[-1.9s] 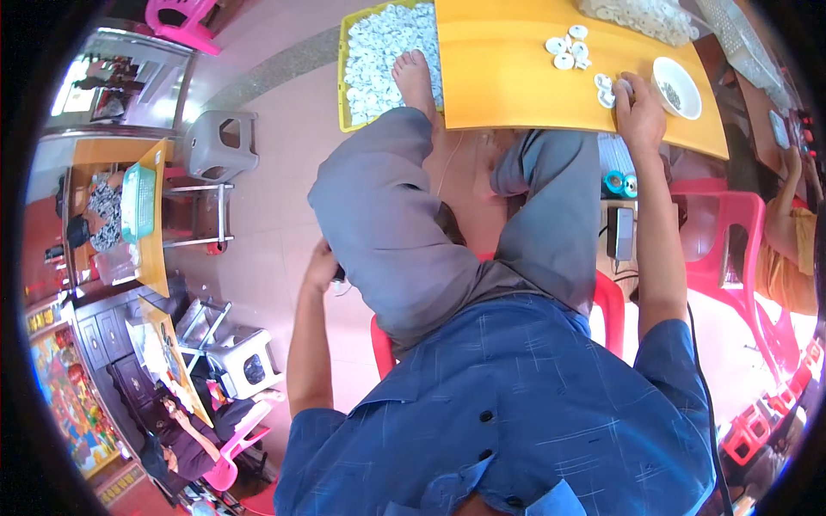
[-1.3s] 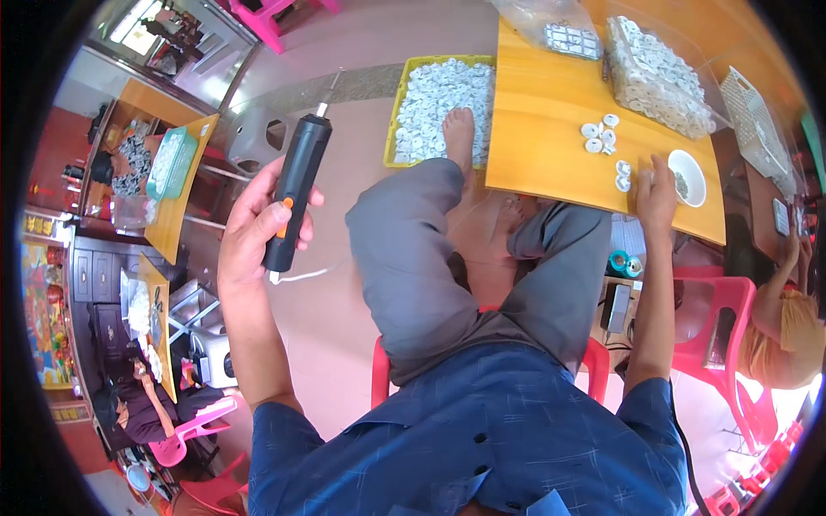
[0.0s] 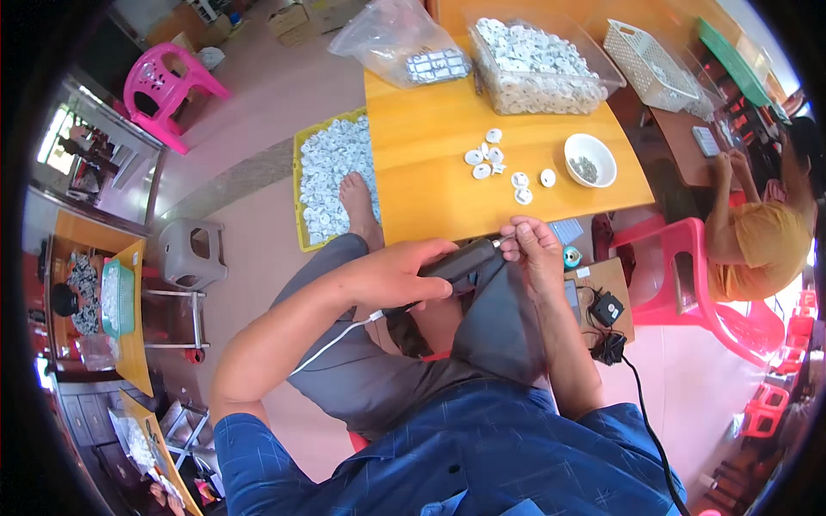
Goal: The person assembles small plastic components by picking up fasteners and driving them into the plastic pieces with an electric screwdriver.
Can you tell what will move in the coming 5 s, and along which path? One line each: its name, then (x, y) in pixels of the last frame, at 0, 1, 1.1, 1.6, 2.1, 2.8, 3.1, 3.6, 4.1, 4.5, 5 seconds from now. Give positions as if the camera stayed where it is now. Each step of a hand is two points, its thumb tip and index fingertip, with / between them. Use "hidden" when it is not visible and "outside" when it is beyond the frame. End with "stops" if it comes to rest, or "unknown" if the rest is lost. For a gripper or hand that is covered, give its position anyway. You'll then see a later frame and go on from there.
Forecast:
black electric screwdriver: (445, 272) (456, 262) (447, 249) (312, 211) (293, 234) (439, 316) (452, 326) (451, 337) (449, 337) (451, 343) (454, 341)
left hand: (448, 291)/(460, 260) (463, 274)/(474, 244) (455, 262)/(466, 234) (315, 210)/(327, 179) (297, 251)/(300, 195) (442, 335)/(448, 291) (457, 340)/(463, 303) (460, 336)/(466, 308) (460, 343)/(466, 315) (461, 349)/(471, 319) (464, 349)/(471, 318)
right hand: (519, 223)/(511, 220) (532, 232)/(521, 232) (532, 230)/(522, 231) (522, 228)/(517, 223) (515, 230)/(512, 228) (504, 251)/(503, 244) (505, 253)/(504, 245) (496, 259)/(496, 251) (500, 262)/(503, 256) (507, 269)/(509, 260) (503, 269)/(501, 257)

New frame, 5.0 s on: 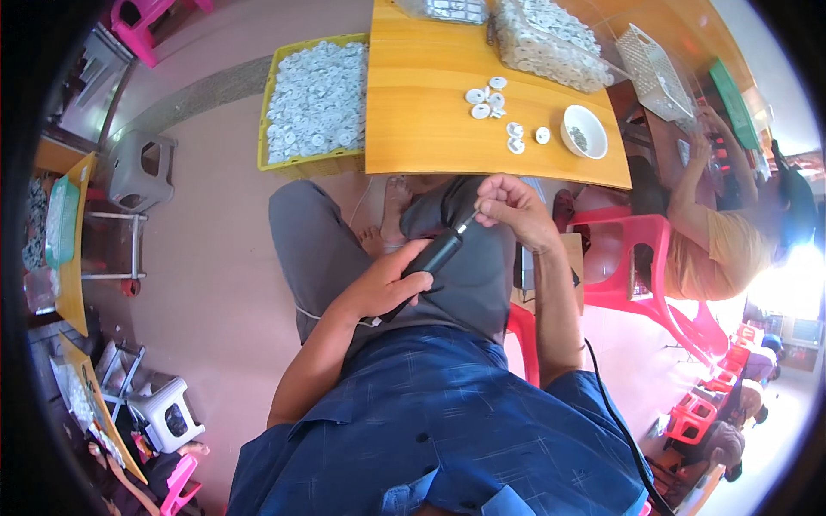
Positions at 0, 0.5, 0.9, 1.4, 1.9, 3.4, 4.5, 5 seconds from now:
white round plastic piece: (542, 135) (540, 134) (538, 133) (545, 157) (481, 198) (474, 203) (470, 208) (469, 211)
right hand: (482, 204)/(480, 193) (523, 147)/(527, 133) (535, 139)/(539, 127) (538, 155)/(536, 147) (477, 198)/(475, 186) (473, 207)/(468, 191) (468, 213)/(461, 197) (466, 217)/(458, 200)

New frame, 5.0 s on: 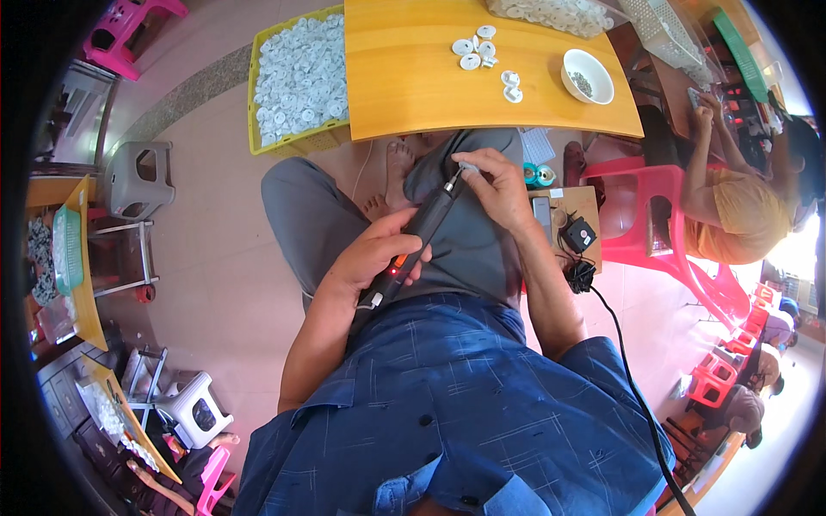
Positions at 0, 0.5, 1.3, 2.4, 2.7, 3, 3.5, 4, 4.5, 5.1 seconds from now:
black electric screwdriver: (416, 241) (415, 241) (413, 232) (411, 229) (411, 229) (411, 227) stops
white round plastic piece: (469, 168) (468, 166) (525, 81) hidden hidden hidden hidden (435, 76) stops
pair of white round plastic pieces: (511, 86) (511, 86) (511, 86) (511, 66) (483, 78) (452, 94) (413, 53) stops
small pile of white round plastic pieces: (475, 49) (475, 49) (475, 49) (475, 49) (475, 49) (475, 49) (475, 49) (472, 52) (508, 74) (508, 74)
left hand: (420, 241)/(434, 224) (421, 241)/(436, 225) (415, 234)/(434, 211) (413, 231)/(428, 205) (415, 231)/(430, 205) (417, 229)/(432, 205) (407, 226)/(419, 202) (407, 225)/(420, 207) (412, 226)/(423, 207) (416, 224)/(425, 207)
right hand: (466, 175)/(456, 157) (464, 174)/(455, 156) (534, 104)/(539, 73) (505, 75)/(512, 61) (506, 84)/(512, 75) (454, 97)/(457, 86) (407, 56)/(415, 32) (464, 50)/(465, 44) (500, 17)/(498, 5) unknown

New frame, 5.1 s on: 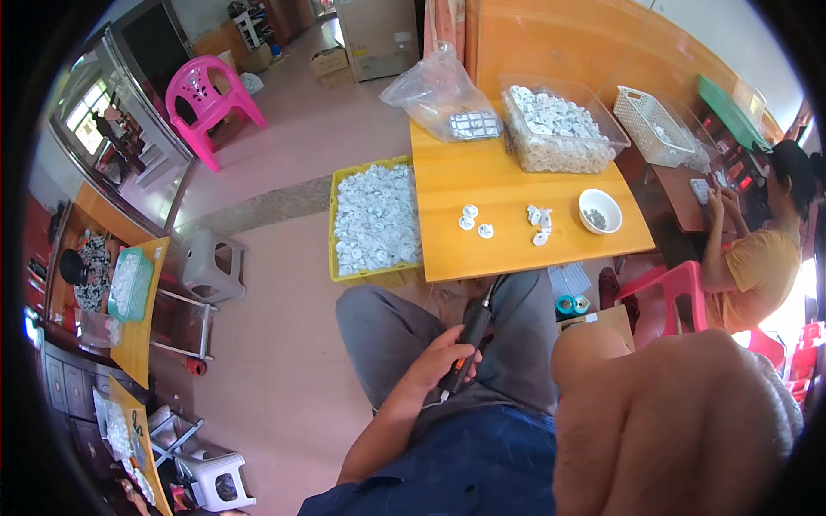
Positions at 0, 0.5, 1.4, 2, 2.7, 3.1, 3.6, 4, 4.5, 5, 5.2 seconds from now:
black electric screwdriver: (466, 346) (470, 347) (477, 345) (347, 347) (377, 352) (377, 340) (374, 336) (374, 338) (375, 336) (356, 342) (344, 344)
left hand: (473, 347)/(480, 334) (477, 349)/(484, 338) (484, 345)/(490, 335) (351, 339)/(353, 336) (382, 347)/(377, 350) (381, 335)/(374, 339) (379, 331)/(370, 336) (379, 331)/(371, 338) (378, 330)/(372, 336) (361, 336)/(355, 334) (349, 343)/(339, 332)
right hand: outside outside (574, 514)/outside (585, 474)/(567, 484) (504, 334)/(506, 328) (522, 319)/(520, 313) (523, 317)/(521, 312) (523, 318)/(522, 313) (522, 317)/(521, 312) (440, 303)/(433, 303) (387, 278)/(377, 277)

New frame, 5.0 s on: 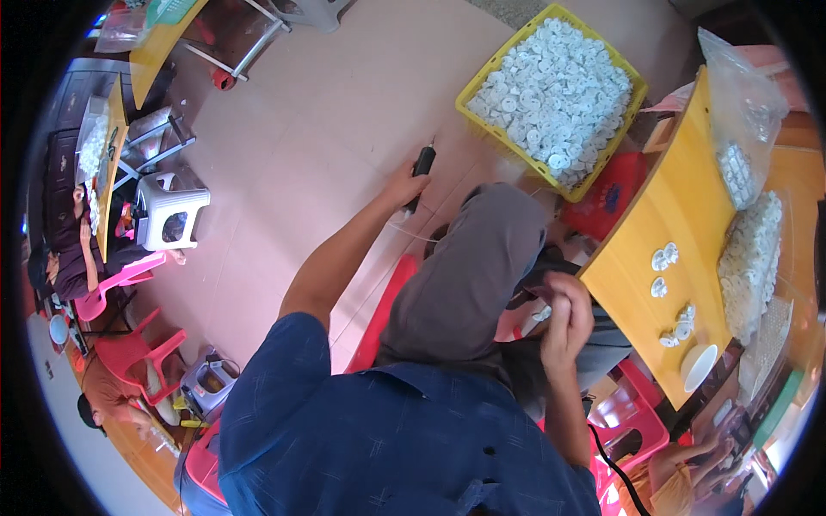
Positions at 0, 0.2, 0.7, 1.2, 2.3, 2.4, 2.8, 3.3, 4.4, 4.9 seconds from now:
black electric screwdriver: (417, 178) (408, 188) (385, 240) (321, 211) (377, 122) (378, 123) (378, 125) (376, 125) (372, 132) (335, 157)
left hand: (428, 180)/(422, 168) (415, 195)/(413, 168) (377, 270)/(393, 215) (327, 212)/(335, 200) (383, 127)/(373, 127) (385, 127)/(375, 127) (385, 130)/(376, 130) (384, 131)/(375, 131) (382, 133)/(371, 129) (337, 176)/(332, 144)
right hand: (559, 295)/(551, 282) (554, 230)/(539, 204) (487, 126)/(447, 141) (463, 139)/(446, 164) (420, 167)/(382, 177) (421, 166)/(382, 177) (420, 168)/(382, 178) (421, 168)/(383, 180) (418, 163)/(388, 173) (429, 150)/(397, 157)

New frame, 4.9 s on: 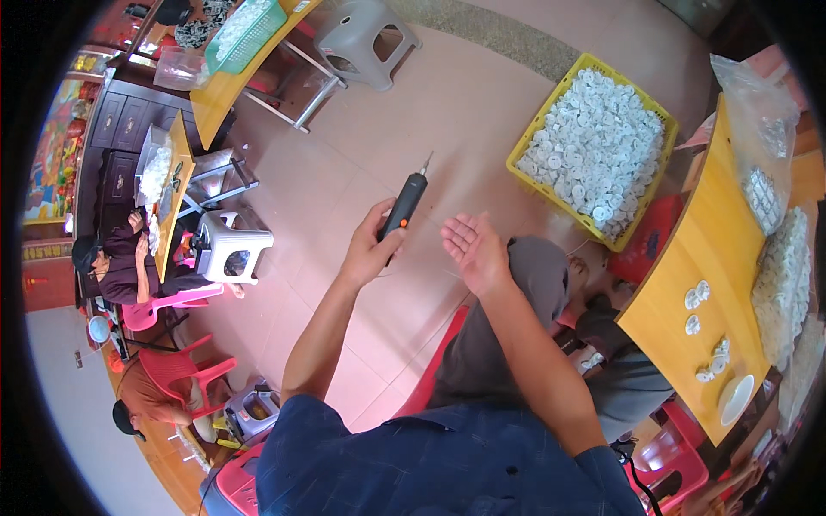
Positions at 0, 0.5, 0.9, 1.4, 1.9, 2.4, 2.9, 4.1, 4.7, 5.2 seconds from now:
black electric screwdriver: (401, 215) (412, 287) (381, 245) (411, 193) (415, 180) (416, 179) (407, 179) (472, 342) (545, 378) (548, 394)
left hand: (404, 233)/(398, 203) (402, 316)/(410, 272) (379, 257)/(386, 234) (420, 197)/(412, 192) (424, 187)/(412, 181) (424, 186)/(414, 183) (415, 187)/(403, 178) (439, 378)/(474, 319) (499, 405)/(553, 356) (516, 423)/(554, 370)
right hand: (485, 210)/(456, 216) (486, 205)/(468, 229) (483, 207)/(473, 235) (464, 220)/(445, 224) (458, 227)/(434, 233) (459, 227)/(433, 235) (456, 225)/(436, 231) (606, 280)/(567, 288) (676, 352)/(669, 348) (759, 367)/(755, 362)

